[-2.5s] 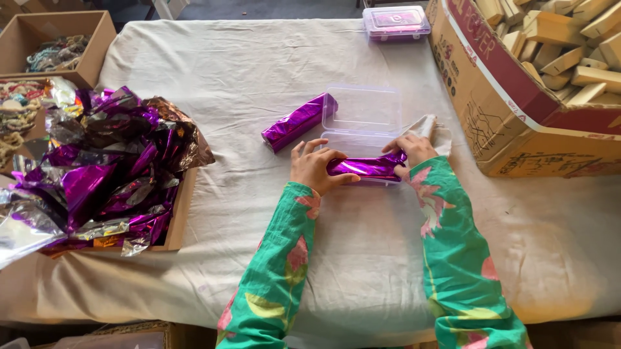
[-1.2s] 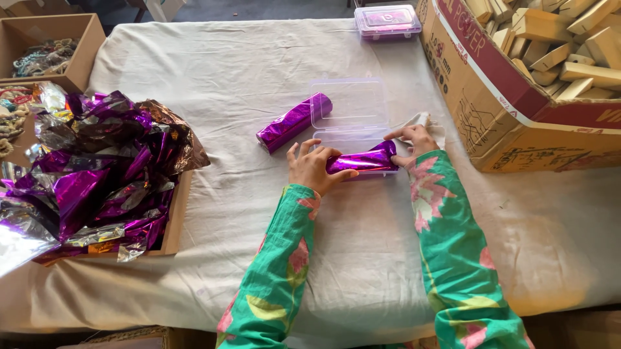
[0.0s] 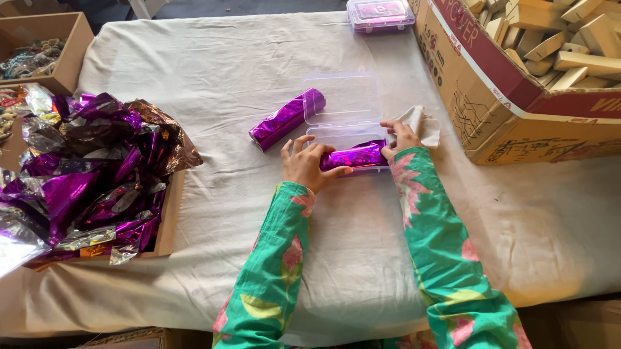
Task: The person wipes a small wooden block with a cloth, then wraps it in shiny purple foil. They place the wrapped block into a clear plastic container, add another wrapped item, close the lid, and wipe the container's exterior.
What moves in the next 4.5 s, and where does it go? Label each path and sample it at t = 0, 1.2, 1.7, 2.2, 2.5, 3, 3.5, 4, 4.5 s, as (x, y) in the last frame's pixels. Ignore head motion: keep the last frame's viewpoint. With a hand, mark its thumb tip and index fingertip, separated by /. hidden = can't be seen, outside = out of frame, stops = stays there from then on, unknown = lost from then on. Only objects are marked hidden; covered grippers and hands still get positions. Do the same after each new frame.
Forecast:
purple foil-wrapped block: (354, 157) (349, 152) (354, 153) (350, 156) (342, 161) (354, 150) stops
purple foil-wrapped block: (287, 119) (303, 103) (301, 106) (294, 96) (337, 102) (339, 109) (348, 111) (363, 126) (359, 130)
left hand: (351, 171)/(331, 152) (301, 117)/(292, 97) (303, 123)/(285, 96) (298, 99)/(276, 88) (338, 102)/(322, 88) (350, 116)/(337, 96) (351, 124)/(342, 105) (349, 128)/(338, 112) (344, 130)/(334, 119)
right hand: (384, 147)/(382, 122) (340, 156)/(347, 145) (338, 161)/(347, 148) (339, 157)/(348, 149) (338, 158)/(351, 150) (365, 122)/(363, 117) (381, 115)/(376, 115) (387, 115)/(388, 113) (380, 119)/(381, 117)

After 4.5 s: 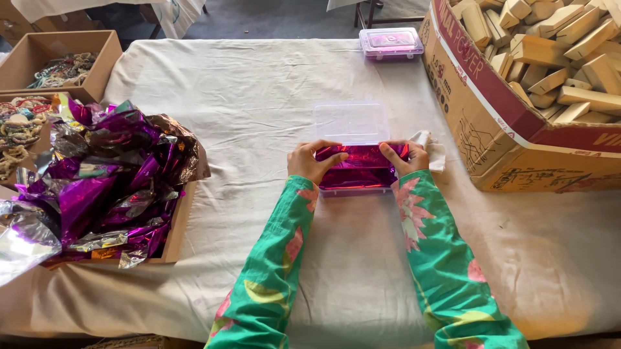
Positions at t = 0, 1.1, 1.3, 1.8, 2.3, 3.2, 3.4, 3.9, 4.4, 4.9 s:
purple foil-wrapped block: (361, 156) (358, 156) (357, 156) (359, 154) (359, 154) (356, 154) (357, 154) (350, 155) stops
left hand: (346, 155)/(337, 144) (344, 157)/(334, 149) (341, 156)/(332, 148) (346, 151)/(343, 151) (343, 156)/(341, 153) (343, 154)/(342, 151) (342, 154)/(342, 151) (325, 152)/(331, 144) (322, 156)/(302, 128) (307, 140)/(312, 136)
right hand: (382, 145)/(383, 144) (381, 146)/(386, 142) (390, 145)/(391, 137) (385, 148)/(398, 136) (381, 146)/(393, 151) (383, 154)/(388, 158) (383, 153)/(390, 146) (372, 157)/(378, 145) (392, 153)/(401, 126) (391, 152)/(390, 137)

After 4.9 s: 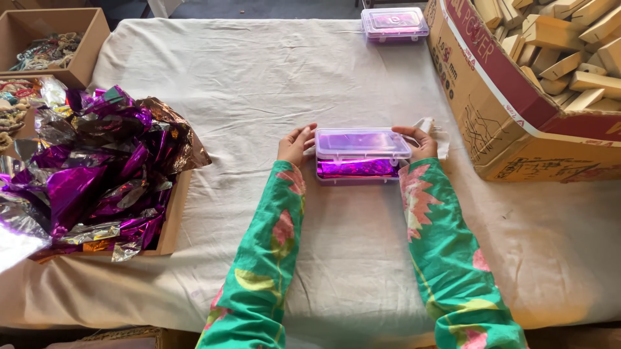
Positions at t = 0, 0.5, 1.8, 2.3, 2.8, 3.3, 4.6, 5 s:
clear plastic container with hinged lid: (360, 154) (359, 153) (356, 153) (348, 155) (341, 155) (349, 155) (351, 153) (352, 160)
small white cloth: (436, 138) (436, 138) (416, 139) (373, 142) (355, 156) (349, 158) (350, 173) (372, 149)
left hand: (308, 129)/(314, 125) (326, 141)/(317, 123) (314, 142)/(304, 128) (310, 144)/(305, 132) (309, 147)/(303, 134) (311, 146)/(303, 133) (307, 140)/(302, 132) (311, 145)/(303, 135)
right hand: (395, 143)/(396, 127) (402, 146)/(395, 125) (411, 153)/(424, 135) (385, 148)/(384, 138) (324, 181)/(331, 138) (320, 192)/(328, 142) (355, 161)/(346, 147) (375, 143)/(390, 117)

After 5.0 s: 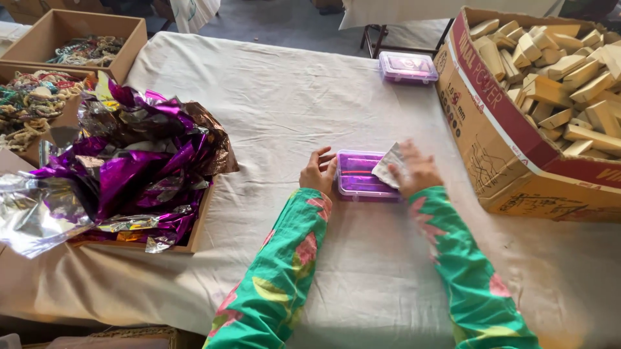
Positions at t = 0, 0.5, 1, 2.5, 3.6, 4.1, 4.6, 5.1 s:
clear plastic container with hinged lid: (371, 175) (372, 175) (374, 175) (375, 174) (373, 178) (382, 177) (384, 175) (374, 175)
small white cloth: (392, 167) (395, 178) (376, 185) (375, 183) (383, 176) (364, 198) (351, 173) (388, 172)
right hand: (393, 162)/(408, 141) (376, 194)/(374, 167) (365, 212)/(368, 167) (364, 205)/(369, 167) (366, 191)/(380, 154) (353, 220)/(361, 175) (333, 195)/(346, 155) (373, 186)/(395, 149)

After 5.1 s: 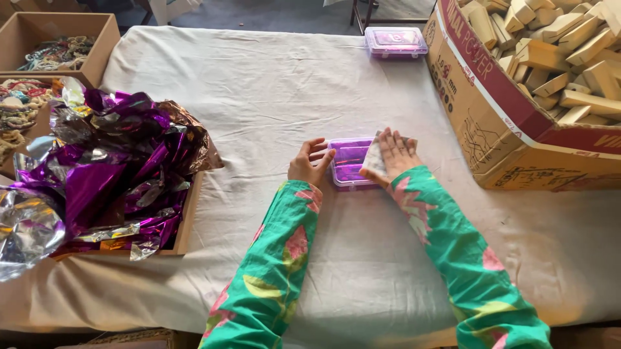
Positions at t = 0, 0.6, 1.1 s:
small white cloth: (379, 157) (339, 167) (368, 163)
right hand: (364, 173)/(385, 132) (325, 193)/(336, 145) (352, 183)/(373, 136)

